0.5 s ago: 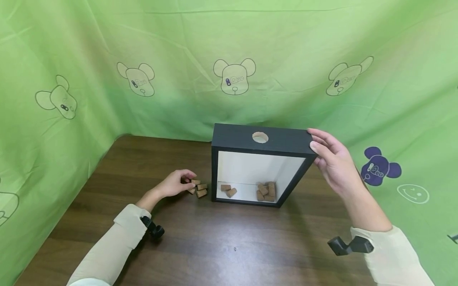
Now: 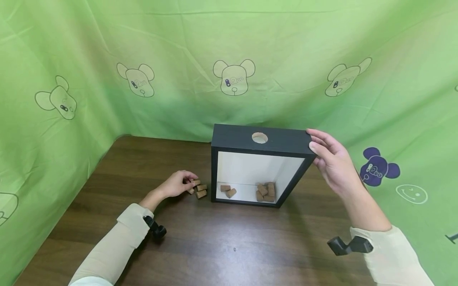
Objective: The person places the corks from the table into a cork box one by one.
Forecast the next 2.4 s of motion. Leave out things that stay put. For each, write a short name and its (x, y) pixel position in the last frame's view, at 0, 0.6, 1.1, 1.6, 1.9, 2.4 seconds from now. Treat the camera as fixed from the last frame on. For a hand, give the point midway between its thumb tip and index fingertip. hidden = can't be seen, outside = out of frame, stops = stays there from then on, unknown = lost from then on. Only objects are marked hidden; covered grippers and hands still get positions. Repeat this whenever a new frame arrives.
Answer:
brown cork: (195, 183) (189, 173) (185, 158) (188, 135) (196, 125) (219, 117)
left hand: (208, 181) (204, 172) (201, 156) (202, 136) (211, 126) (234, 118)

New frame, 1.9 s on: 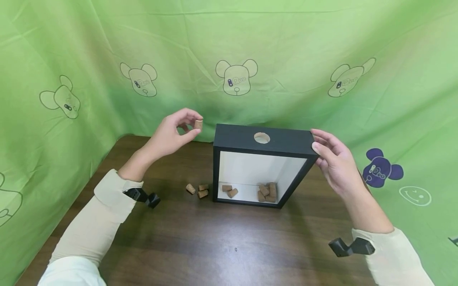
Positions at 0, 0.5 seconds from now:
brown cork: (198, 125) (221, 117)
left hand: (213, 126) (236, 118)

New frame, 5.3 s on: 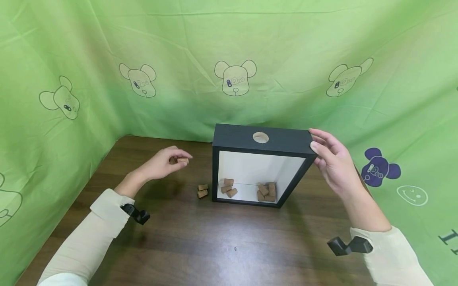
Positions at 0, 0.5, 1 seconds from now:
brown cork: (183, 161) (189, 138) (203, 120)
left hand: (201, 161) (208, 139) (219, 122)

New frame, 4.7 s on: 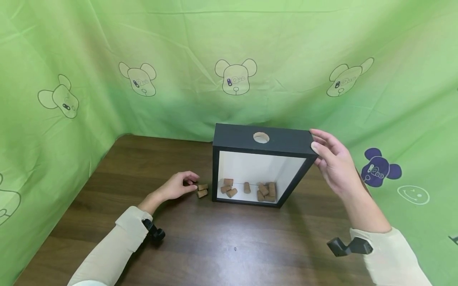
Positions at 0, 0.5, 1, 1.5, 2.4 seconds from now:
brown cork: (203, 187) (203, 186) (196, 176) (192, 160) (204, 123)
left hand: (210, 183) (215, 185) (209, 175) (207, 159) (219, 124)

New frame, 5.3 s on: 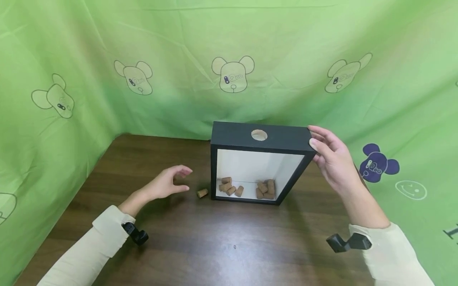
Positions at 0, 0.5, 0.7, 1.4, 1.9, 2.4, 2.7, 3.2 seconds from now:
brown cork: (203, 192) (203, 192) (203, 192) (196, 188) (186, 171) (183, 140) (194, 121) (228, 116)
left hand: (202, 180) (208, 191) (212, 191) (210, 188) (201, 170) (198, 140) (208, 122) (243, 117)

